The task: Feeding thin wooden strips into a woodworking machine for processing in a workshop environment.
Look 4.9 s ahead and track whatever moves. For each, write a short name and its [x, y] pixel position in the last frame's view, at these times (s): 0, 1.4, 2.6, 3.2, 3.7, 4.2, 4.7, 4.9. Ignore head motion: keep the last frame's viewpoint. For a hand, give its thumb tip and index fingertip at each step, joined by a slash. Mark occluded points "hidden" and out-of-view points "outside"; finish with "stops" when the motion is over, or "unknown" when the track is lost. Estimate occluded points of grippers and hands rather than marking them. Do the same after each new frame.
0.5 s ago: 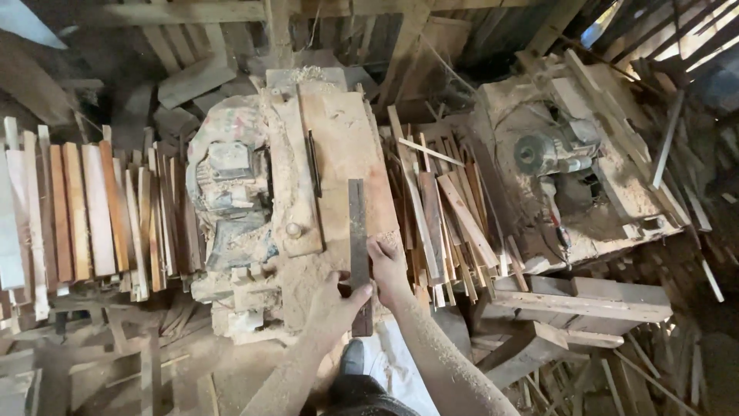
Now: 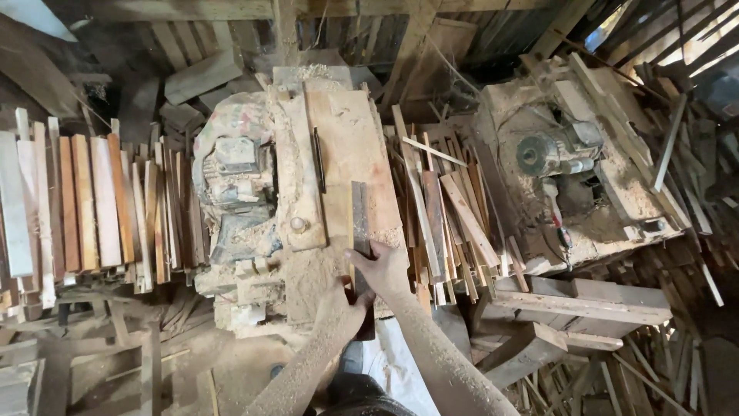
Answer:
wooden strip with dark and yellow faces: [361, 260] [336, 238] [334, 222] [333, 215] [334, 212] [332, 205] [332, 201] [329, 199]
left hand: [371, 296]/[353, 284] [339, 315]/[335, 277] [339, 295]/[329, 257] [336, 280]/[330, 239] [335, 278]/[332, 243] [334, 276]/[330, 230] [333, 267]/[330, 227] [318, 238]/[321, 219]
right hand: [346, 252]/[359, 259] [321, 230]/[338, 240] [318, 213]/[334, 226] [318, 206]/[328, 219] [316, 202]/[329, 213] [316, 196]/[327, 209] [314, 190]/[326, 203] [317, 205]/[329, 208]

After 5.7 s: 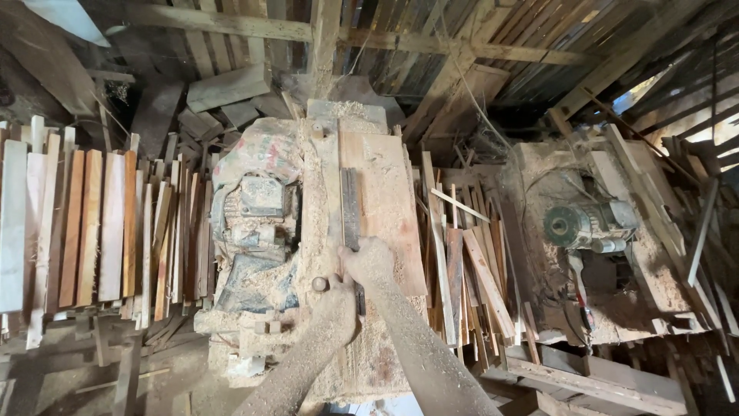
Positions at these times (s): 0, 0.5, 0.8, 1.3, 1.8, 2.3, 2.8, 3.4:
wooden strip with dark and yellow faces: [353, 242] [353, 237] [353, 233] [352, 229] [354, 260] [393, 300] [358, 325] [354, 292]
left hand: [343, 312]/[345, 276] [342, 301]/[345, 268] [348, 300]/[346, 267] [352, 299]/[346, 265] [357, 339]/[352, 303] [385, 346]/[377, 327] [372, 376]/[352, 353] [340, 367]/[350, 329]
right hand: [341, 249]/[355, 260] [341, 241]/[357, 254] [341, 238]/[356, 250] [341, 235]/[355, 243] [336, 270]/[353, 272] [378, 350]/[387, 344] [347, 331]/[353, 348] [346, 294]/[364, 307]

